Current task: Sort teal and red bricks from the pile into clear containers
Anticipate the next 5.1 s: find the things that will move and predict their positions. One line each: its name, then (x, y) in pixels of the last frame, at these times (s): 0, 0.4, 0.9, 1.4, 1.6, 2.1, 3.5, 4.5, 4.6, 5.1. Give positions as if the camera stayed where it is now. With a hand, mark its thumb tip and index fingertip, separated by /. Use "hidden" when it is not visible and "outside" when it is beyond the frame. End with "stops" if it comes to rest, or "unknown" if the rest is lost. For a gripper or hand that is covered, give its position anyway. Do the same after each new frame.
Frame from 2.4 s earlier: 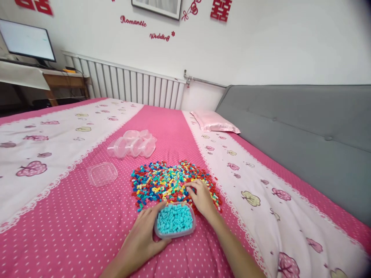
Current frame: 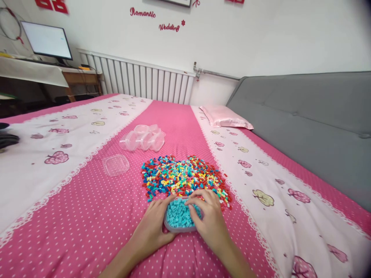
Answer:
clear container of teal bricks: (182, 215) (182, 212) (176, 204) (173, 207) (169, 209) (170, 208) (171, 215) (168, 216) stops
left hand: (171, 227)/(175, 196) (169, 226)/(173, 196) (165, 215)/(165, 189) (162, 216)/(167, 195) (157, 218)/(160, 194) (158, 217)/(159, 194) (161, 230)/(159, 199) stops
right hand: (192, 204)/(184, 205) (202, 199)/(195, 193) (186, 211)/(189, 189) (176, 221)/(181, 192) (182, 227)/(181, 191) (224, 189)/(219, 182) (182, 170)/(183, 171) (174, 211)/(169, 213) (176, 213)/(171, 216) (170, 227)/(167, 232)

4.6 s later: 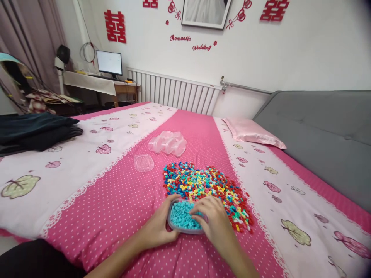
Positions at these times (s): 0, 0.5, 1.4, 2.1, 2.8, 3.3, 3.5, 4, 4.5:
left hand: (174, 230)/(179, 197) (175, 230)/(180, 198) (176, 231)/(182, 200) (172, 176)/(172, 169) (186, 170)/(186, 165) (187, 173)/(187, 167) (187, 172)/(187, 165) (187, 174)/(184, 170) (183, 203)/(176, 206)
right hand: (192, 216)/(188, 217) (186, 226)/(183, 230) (209, 205)/(202, 206) (198, 215)/(191, 203) (199, 216)/(192, 205) stops

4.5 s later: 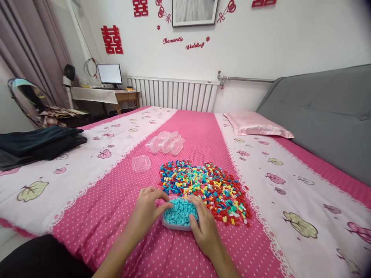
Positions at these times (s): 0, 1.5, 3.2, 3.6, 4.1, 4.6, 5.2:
left hand: (173, 200)/(168, 203) (168, 205)/(172, 197) unknown
right hand: (191, 213)/(186, 200) (191, 213)/(185, 200) (192, 211)/(187, 197) (192, 211)/(186, 197) (192, 211)/(187, 198) (196, 207)/(193, 200) (197, 202)/(195, 205)

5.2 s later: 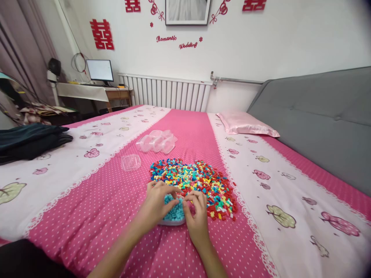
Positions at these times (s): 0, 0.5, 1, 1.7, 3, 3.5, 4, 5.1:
left hand: (175, 200)/(180, 194) (169, 199)/(174, 200) (167, 199)/(174, 200) (172, 195)/(179, 194) (172, 198)/(179, 200) (171, 199)/(178, 198) (171, 194)/(178, 198) (183, 176)/(183, 169)
right hand: (184, 200)/(182, 203) (186, 200)/(183, 202) (186, 200)/(183, 201) (188, 199)/(185, 201) (198, 199)/(193, 193) (198, 199)/(192, 194) (190, 199)/(183, 199) (187, 202)/(180, 198)

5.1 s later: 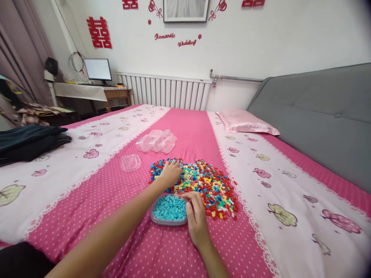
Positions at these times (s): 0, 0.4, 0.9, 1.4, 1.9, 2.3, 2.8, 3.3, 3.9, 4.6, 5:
clear container of teal bricks: (170, 209) (169, 209) (169, 208) (171, 208) (173, 211) (173, 210) (174, 210) (174, 210) (174, 209) (169, 213) (169, 225)
left hand: (184, 176)/(184, 169) (185, 174)/(186, 167) (184, 172)/(185, 166) (174, 195)/(175, 197) (177, 198)/(180, 195) (181, 197)/(180, 198) (178, 196)/(178, 199) (177, 193)/(181, 199) (175, 192)/(182, 197) (165, 226)/(162, 196) (168, 237)/(164, 208)
right hand: (188, 202)/(180, 199) (188, 202)/(181, 199) (188, 201)/(181, 198) (190, 201)/(184, 195) (187, 201)/(184, 200) (190, 198)/(187, 198) (190, 198)/(186, 197) (190, 198)/(186, 198) (190, 198)/(186, 198) (189, 199)/(189, 197) (181, 204)/(183, 211)

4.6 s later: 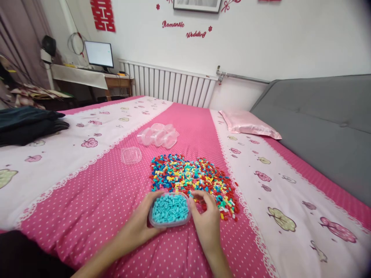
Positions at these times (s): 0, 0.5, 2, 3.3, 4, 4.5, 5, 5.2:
clear container of teal bricks: (170, 210) (168, 221) (170, 218) (171, 217) (167, 220) (166, 219) (168, 218) (171, 218)
left hand: (165, 223)/(163, 192) (169, 234)/(165, 205) (161, 230)/(161, 203) (158, 228)/(157, 192) (158, 229)/(157, 191) (159, 229)/(159, 193) (157, 230)/(161, 196) (156, 231)/(165, 204)
right hand: (192, 197)/(192, 195) (184, 202)/(185, 209) (191, 202)/(189, 204) (190, 177)/(189, 178) (160, 209)/(155, 207) (162, 208)/(156, 209) (167, 200)/(163, 201) (191, 201)/(187, 196)

